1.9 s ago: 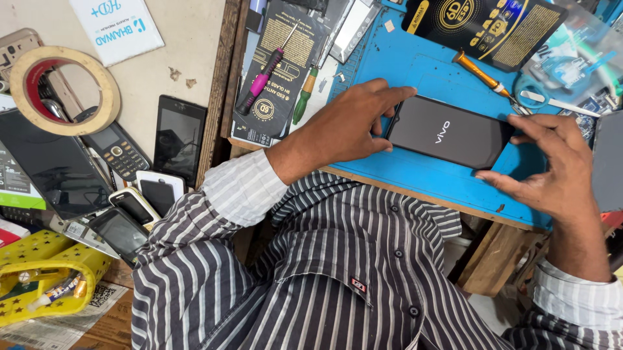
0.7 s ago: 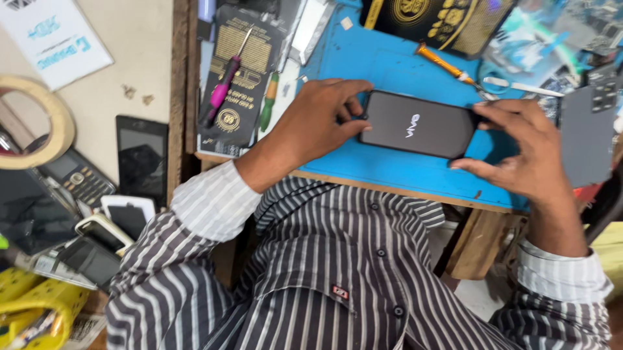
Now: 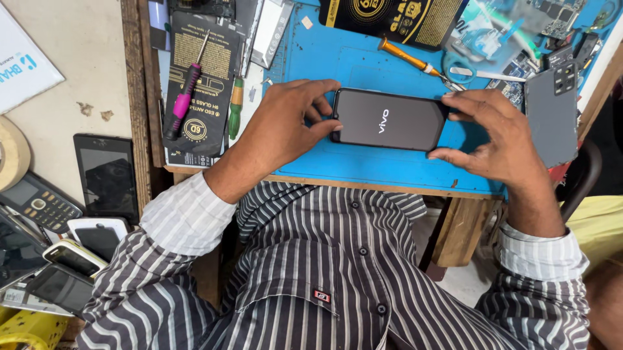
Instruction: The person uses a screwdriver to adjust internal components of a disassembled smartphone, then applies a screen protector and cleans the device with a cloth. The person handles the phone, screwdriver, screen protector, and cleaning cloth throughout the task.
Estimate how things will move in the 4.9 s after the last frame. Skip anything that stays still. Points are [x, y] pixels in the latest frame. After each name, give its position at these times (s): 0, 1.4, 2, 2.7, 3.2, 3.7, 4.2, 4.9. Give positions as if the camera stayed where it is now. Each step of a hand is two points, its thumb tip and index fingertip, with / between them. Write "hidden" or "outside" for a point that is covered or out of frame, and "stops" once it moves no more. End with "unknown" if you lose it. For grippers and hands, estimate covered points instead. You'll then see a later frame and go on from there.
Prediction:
left hand: [336, 124]/[338, 82] [335, 126]/[337, 84] [333, 163]/[344, 83] [341, 159]/[342, 87] [343, 161]/[346, 91] [333, 158]/[344, 90] [340, 160]/[344, 90] [340, 157]/[347, 89]
right hand: [431, 155]/[446, 97] [447, 134]/[450, 95] [470, 126]/[480, 106] [373, 152]/[346, 128] [378, 130]/[351, 106] [363, 163]/[346, 147] [374, 165]/[354, 144] [405, 175]/[398, 150]

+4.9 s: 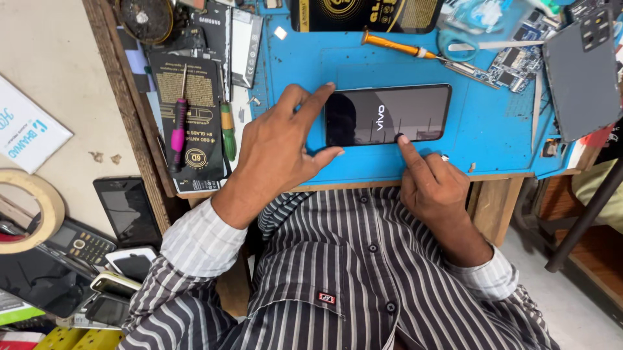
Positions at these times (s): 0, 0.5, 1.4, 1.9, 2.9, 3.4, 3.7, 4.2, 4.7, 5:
black Vivo smartphone: [387, 116] [384, 114] [380, 117] [384, 116] [384, 116] [385, 118] [381, 122] [383, 127] [339, 84] [341, 85]
left hand: [338, 156]/[329, 85] [335, 155]/[326, 85] [334, 161]/[325, 88] [336, 160]/[327, 89] [336, 159]/[325, 88] [335, 162]/[325, 92] [333, 164]/[326, 95] [332, 162]/[331, 90] [352, 112]/[356, 41] [274, 64]/[372, 44]
right hand: [417, 160]/[403, 136] [437, 158]/[431, 133] [441, 151]/[436, 134] [445, 152]/[438, 134] [444, 147]/[440, 131] [459, 122]/[463, 113] [415, 158]/[443, 94] [410, 156]/[423, 87] [359, 151]/[389, 84] [408, 105]/[395, 94]

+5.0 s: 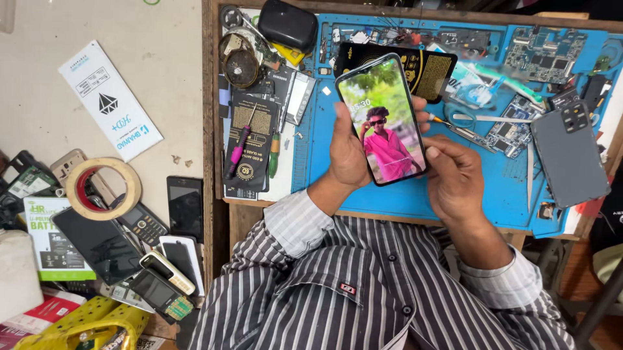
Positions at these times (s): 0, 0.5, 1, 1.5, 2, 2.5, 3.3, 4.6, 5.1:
black Vivo smartphone: [383, 120] [391, 121] [391, 127] [390, 111] [367, 106] [370, 96] [387, 114] [382, 115] [375, 120]
gray phone back cover: [569, 155] [569, 155] [569, 155] [569, 155] [569, 155] [569, 155] [569, 155] [574, 158] [555, 160]
left hand: [338, 102]/[407, 97] [352, 95]/[409, 95] [355, 101]/[412, 100] [335, 87]/[407, 76] [330, 74]/[384, 67] [346, 57]/[387, 43] [385, 116]/[377, 75] [336, 71]/[423, 89] [325, 81]/[415, 93]
right hand: [433, 149]/[423, 139] [428, 162]/[421, 149] [450, 147]/[438, 145] [364, 203]/[389, 152] [511, 136]/[621, 127] [588, 108]/outside [396, 143]/[391, 132] [541, 162]/outside [526, 190]/[596, 164]

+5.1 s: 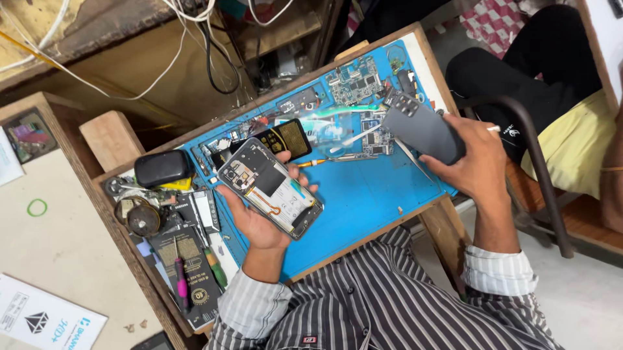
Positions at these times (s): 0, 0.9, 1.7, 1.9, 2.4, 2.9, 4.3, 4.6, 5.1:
black Vivo smartphone: [271, 189] [258, 201] [294, 194] [282, 193] [247, 203] [249, 207] [273, 181] [276, 182] [288, 188]
gray phone back cover: [423, 129] [288, 206] [301, 217] [313, 203] [288, 189] [288, 196] [333, 147] [303, 157] [293, 195]
left hand: [215, 187]/[285, 153] [263, 219]/[289, 160] [284, 201]/[327, 177] [285, 207]/[314, 155] [258, 215]/[272, 151] [257, 222]/[275, 154] [281, 178]/[281, 148] [292, 179]/[276, 148] [301, 183]/[292, 160]
right hand: [427, 160]/[449, 115] [305, 242]/[310, 171] [291, 164]/[293, 167] [333, 117]/[330, 115] [335, 174]/[331, 172] [341, 194]/[329, 185] [381, 146]/[378, 137] [338, 170]/[345, 162] [318, 235]/[315, 208]

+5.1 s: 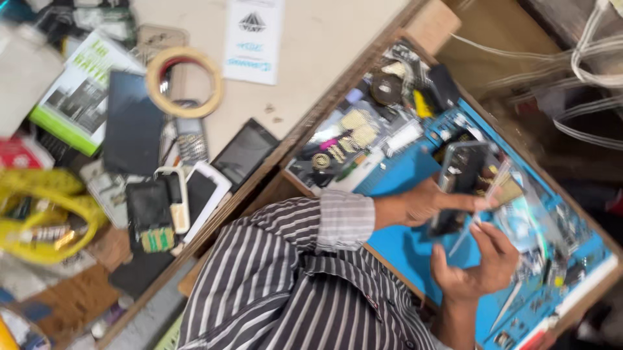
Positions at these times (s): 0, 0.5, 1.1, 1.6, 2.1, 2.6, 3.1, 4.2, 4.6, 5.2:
black Vivo smartphone: [458, 190] [453, 196] [470, 182] [482, 187] [493, 178] [484, 180] [481, 195] [487, 211] [474, 194] [478, 199]
gray phone back cover: [481, 206] [491, 224] [496, 223] [468, 260] [505, 213] [490, 213] [485, 226] [488, 236] [481, 223] [482, 225]
clear printed plastic film: [558, 222] [558, 222] [558, 222] [558, 222] [558, 222] [558, 222] [533, 239] [514, 240] [519, 225] [504, 228]
left hand: [482, 206]/[490, 184] [475, 219]/[482, 190] [482, 192]/[498, 197] [478, 187]/[517, 179] [491, 207]/[525, 189] [490, 186]/[514, 205] [488, 197]/[509, 214] [492, 219]/[507, 225] [479, 199]/[495, 216] [482, 211]/[494, 218]
right hand: [437, 239]/[471, 230] [468, 243]/[494, 211] [503, 241]/[519, 217] [489, 275]/[497, 255] [523, 246]/[517, 241] [603, 276]/[612, 283] [560, 242]/[585, 237] [526, 232]/[562, 209] [532, 227]/[590, 209] [520, 223]/[562, 200]

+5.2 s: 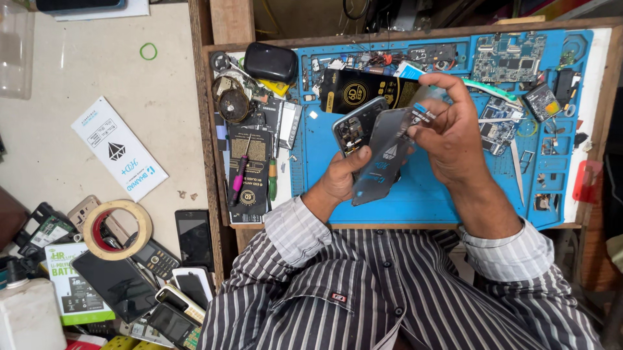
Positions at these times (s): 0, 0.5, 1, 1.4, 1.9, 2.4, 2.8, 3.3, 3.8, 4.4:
black Vivo smartphone: [362, 139] [360, 138] [364, 143] [343, 137] [353, 124] [334, 111] [319, 119] [319, 117] [320, 117] [333, 121]
gray phone back cover: [384, 156] [384, 156] [386, 159] [373, 153] [375, 138] [356, 121] [348, 138] [351, 140] [351, 138] [364, 151]
clear printed plastic film: [395, 148] [394, 149] [398, 147] [409, 138] [485, 114] [483, 124] [482, 131] [485, 156] hidden hidden
white and blue glue tube: [417, 75] [417, 75] [417, 75] [417, 75] [417, 75] [417, 75] [417, 75] [417, 75] [447, 104] [407, 115]
left hand: [365, 150]/[395, 137] [365, 149]/[390, 138] [374, 157]/[396, 144] [348, 137]/[394, 131] [355, 129]/[395, 116] [339, 120]/[375, 99] [341, 134]/[364, 106] [333, 133]/[368, 108] [328, 123]/[368, 110] [345, 139]/[385, 126]
right hand: [407, 130]/[424, 80] [404, 133]/[422, 87] [403, 133]/[416, 87] [458, 110]/[459, 108] [440, 136]/[467, 88] [402, 316]/[383, 308] [458, 100]/[463, 80] [473, 125]/[481, 107] [465, 118]/[480, 110] [414, 118]/[419, 103]

